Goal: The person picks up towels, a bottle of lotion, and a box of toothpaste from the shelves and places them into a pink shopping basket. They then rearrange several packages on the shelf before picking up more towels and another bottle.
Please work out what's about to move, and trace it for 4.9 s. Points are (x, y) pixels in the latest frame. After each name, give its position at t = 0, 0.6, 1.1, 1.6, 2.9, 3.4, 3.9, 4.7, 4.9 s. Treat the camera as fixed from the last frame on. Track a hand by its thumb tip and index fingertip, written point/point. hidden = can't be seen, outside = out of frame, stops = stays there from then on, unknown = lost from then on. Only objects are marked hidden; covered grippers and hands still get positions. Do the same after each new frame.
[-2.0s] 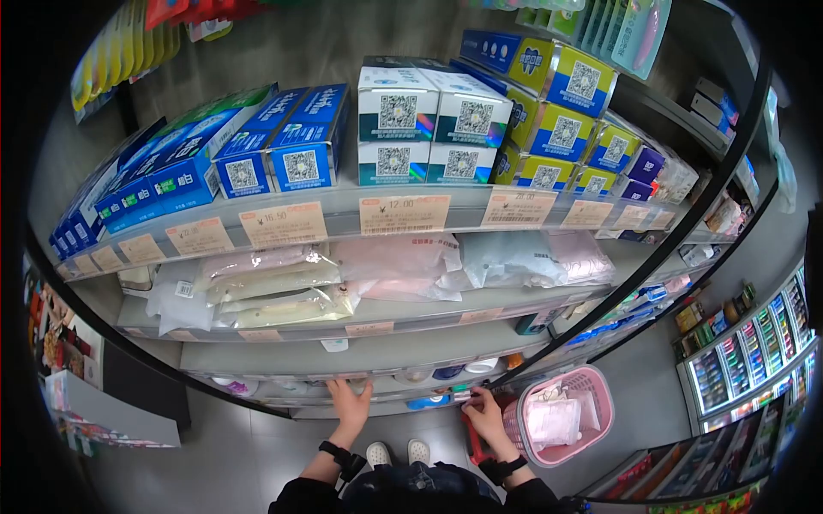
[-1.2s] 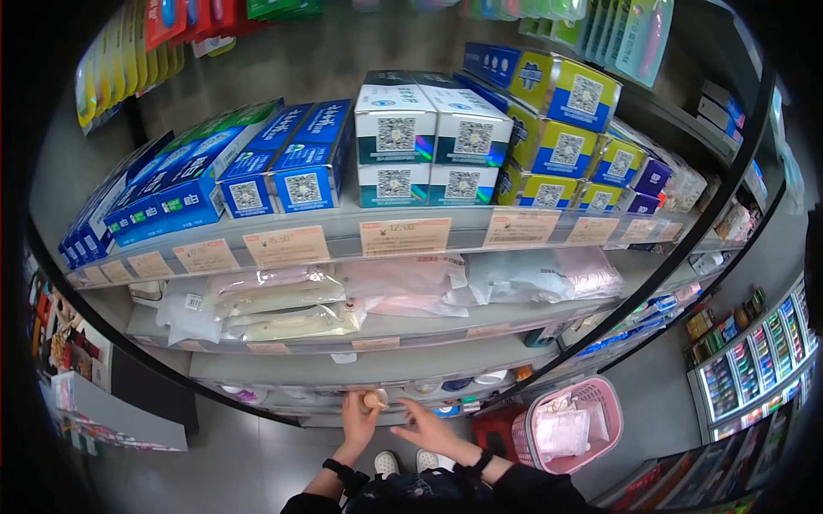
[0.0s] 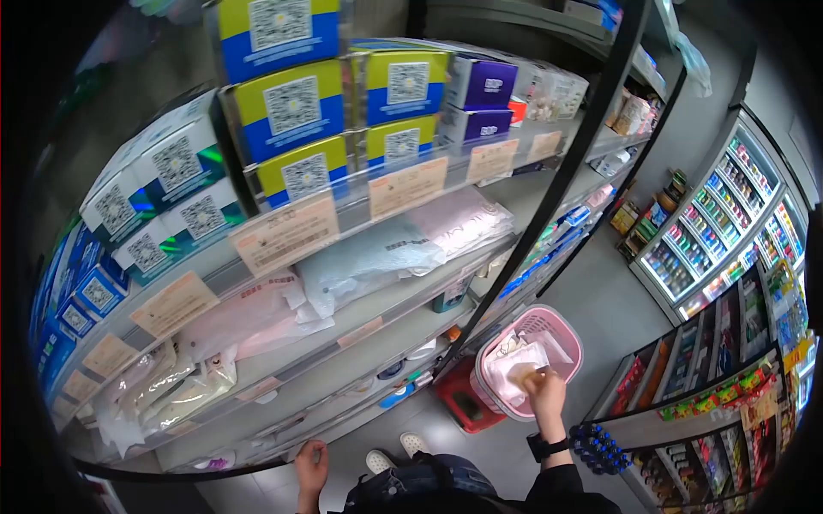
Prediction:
amber bottle with beige cap: (523, 377) (513, 384) (494, 362) stops
white bottle with gold cap: (266, 397) hidden hidden (291, 414) (521, 372) hidden hidden hidden hidden
white bottle with gold cap: hidden hidden hidden hidden hidden hidden (270, 399) (337, 431) (396, 435)
left hand: (323, 450)/(322, 447) (296, 443)/(293, 439) (257, 408)/(245, 408) (286, 412)/(266, 398) (273, 432)/(267, 425) (259, 384)/(243, 372) (257, 384)/(244, 373) (355, 465)/(332, 436) (387, 467)/(370, 440)
right hand: (524, 382)/(536, 374) (521, 370)/(534, 362) (494, 369)/(500, 360) (428, 404)/(428, 381) (510, 381)/(519, 375) (471, 379)/(473, 371) (453, 390)/(453, 382) (415, 428)/(406, 395) (412, 445)/(403, 405)

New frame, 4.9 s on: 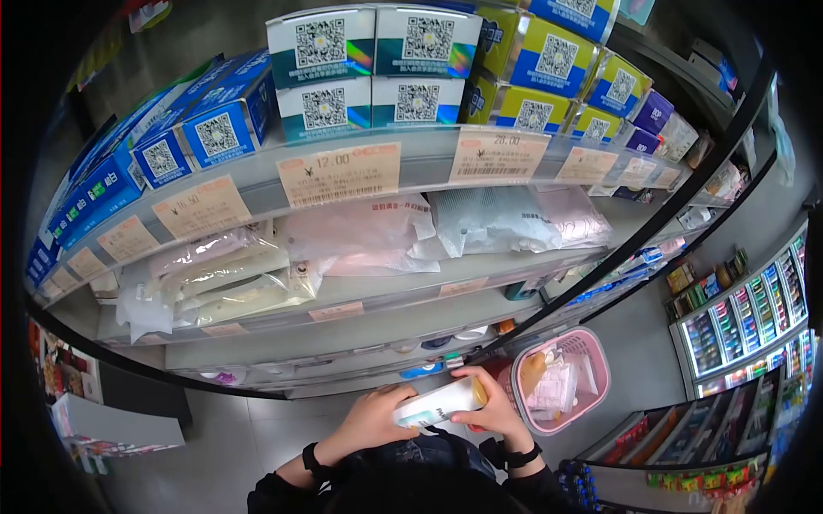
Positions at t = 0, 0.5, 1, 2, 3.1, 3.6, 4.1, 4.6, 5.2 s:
white bottle with gold cap: (440, 402) (556, 378) (554, 391) hidden hidden hidden hidden hidden hidden
pale towel in glossy clear bag: (210, 252) (210, 252) (210, 252) (210, 252) (210, 252) (210, 252) (210, 252) (210, 252) (219, 275)
left hand: (417, 432)/(411, 400) (392, 411)/(391, 389) (346, 404)/(339, 389) (247, 469)/(243, 464) (213, 452)/(211, 448) (218, 442)/(215, 436) (221, 440)/(218, 435) (226, 437)/(223, 433) (225, 439)/(226, 430)
right hand: (453, 416)/(458, 375) (561, 379)/(581, 375) (550, 393)/(565, 381) (295, 319)/(299, 292) (295, 305)/(302, 290) (288, 314)/(304, 291) (300, 294)/(302, 282) (240, 376)/(244, 363) (253, 316)/(230, 322)

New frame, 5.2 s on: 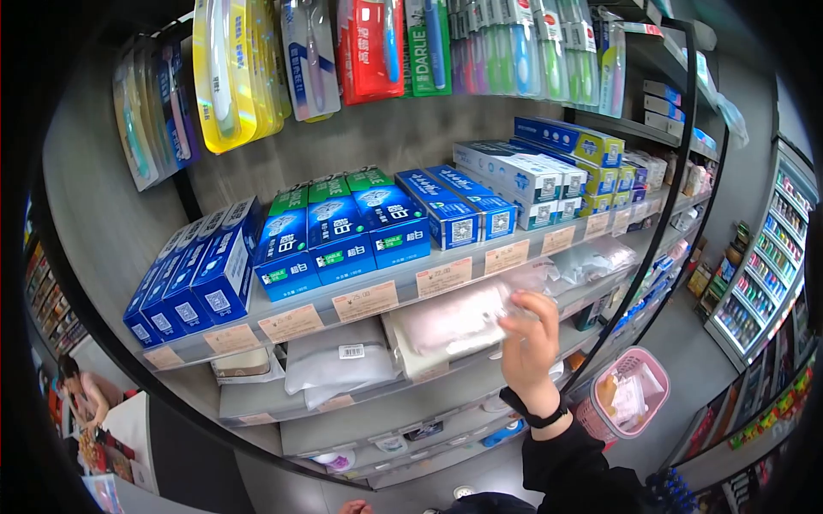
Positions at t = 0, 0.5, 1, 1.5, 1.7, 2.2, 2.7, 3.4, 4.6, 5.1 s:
pale towel in glossy clear bag: (453, 317) (572, 445) (663, 368) (634, 370) (629, 376) stops
white bottle with blue cap: hidden hidden hidden hidden hidden hidden (387, 446) (504, 430) (645, 400) (624, 402)
left hand: (367, 508)/(364, 501) (398, 497)/(398, 490) (479, 454)/(476, 451) (503, 436)/(500, 432) (479, 447)/(470, 439) (400, 441)/(373, 437) (403, 441)/(387, 435) (506, 448)/(491, 429) (440, 459)/(429, 456) (420, 431)/(404, 424)
right hand: (505, 325)/(510, 320) (612, 404)/(616, 401) (679, 374)/(680, 376) (625, 390)/(625, 389) (600, 386)/(600, 385) (578, 394)/(578, 393) (574, 394)/(574, 393) (527, 427)/(521, 405) (639, 398)/(652, 395) (617, 404)/(621, 400)

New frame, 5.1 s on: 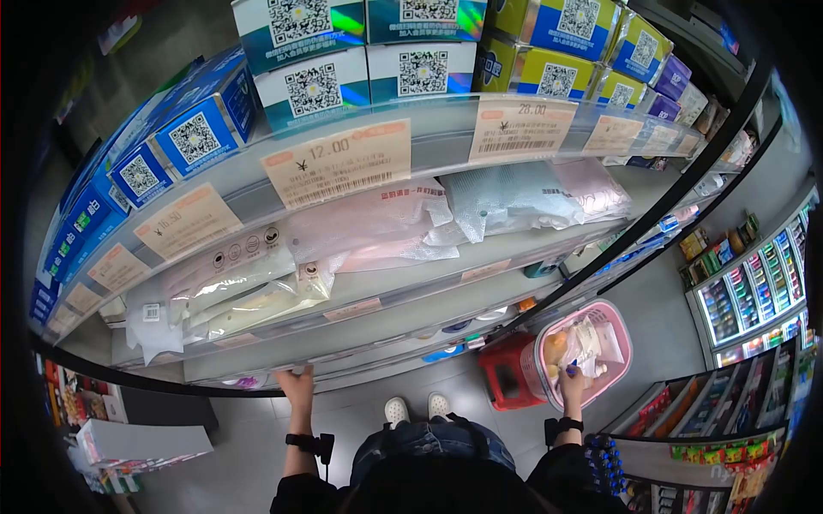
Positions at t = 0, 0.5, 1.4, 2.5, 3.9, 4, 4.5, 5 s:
dark blue box: hidden hidden (361, 396) (604, 337) (585, 340) stops
left hand: (311, 364)/(296, 354) (337, 349)/(315, 338) (356, 410)/(349, 387) (474, 358)/(473, 345) (396, 393)/(388, 386) (375, 395)/(367, 388) (290, 384)/(276, 378) (296, 353)/(287, 345)
right hand: (562, 371)/(569, 367) (508, 374)/(512, 366) (362, 426)/(356, 397) (617, 332)/(625, 332) (563, 360)/(577, 343) (562, 359)/(577, 345) (490, 373)/(495, 363) (474, 416)/(477, 409)

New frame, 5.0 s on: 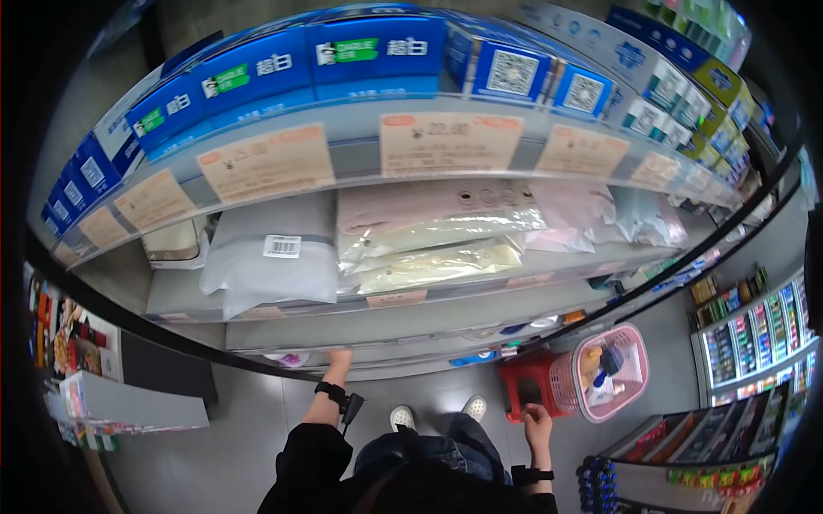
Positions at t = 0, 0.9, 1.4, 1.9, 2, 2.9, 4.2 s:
white bottle with blue cap: hidden (485, 435) (568, 471) (594, 424) (597, 417) (629, 392) hidden
packaged light blue towel: (640, 216) (640, 216) (640, 216) (640, 216) (640, 216) (640, 216) (682, 261)
left hand: (347, 336)/(338, 326) (490, 442)/(474, 417) (550, 477)/(549, 451) (459, 425)/(455, 409) (442, 413)/(439, 400) (457, 377)/(454, 367) (433, 384)/(431, 381)
right hand: (525, 413)/(528, 406) (533, 457)/(539, 433) (548, 479)/(563, 461) (578, 427)/(593, 424) (584, 419)/(597, 418) (620, 393)/(633, 390) (707, 282)/(721, 276)

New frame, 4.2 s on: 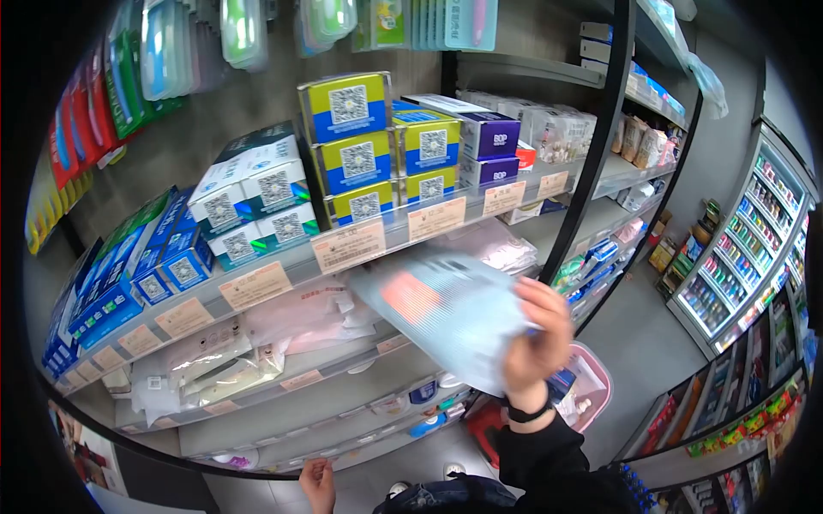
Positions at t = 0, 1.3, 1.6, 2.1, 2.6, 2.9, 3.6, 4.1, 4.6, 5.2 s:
packaged light blue towel: (447, 312) (597, 367) (597, 367) (597, 367) (597, 367) hidden hidden hidden hidden hidden
packaged lilac-pink towel: (491, 247) (491, 247) (473, 250) (570, 294) (604, 353) (574, 377) (571, 373) (568, 374) hidden hidden
left hand: (329, 464)/(327, 462) (346, 453)/(344, 451) (334, 463)/(332, 461) (346, 459)/(344, 456) (363, 447)/(362, 445) (360, 449)/(359, 446) (357, 453)/(355, 450) (320, 421)/(295, 401) (318, 394)/(296, 366) (315, 393)/(296, 370)
right hand: (509, 317)/(523, 303) (530, 298)/(537, 284) (488, 274)/(486, 268) (662, 319)/(667, 327) (628, 362)/(630, 365) (588, 392)/(592, 391) (563, 395)/(567, 393) (557, 388)/(561, 383) (513, 291)/(516, 279) (478, 265)/(480, 261)

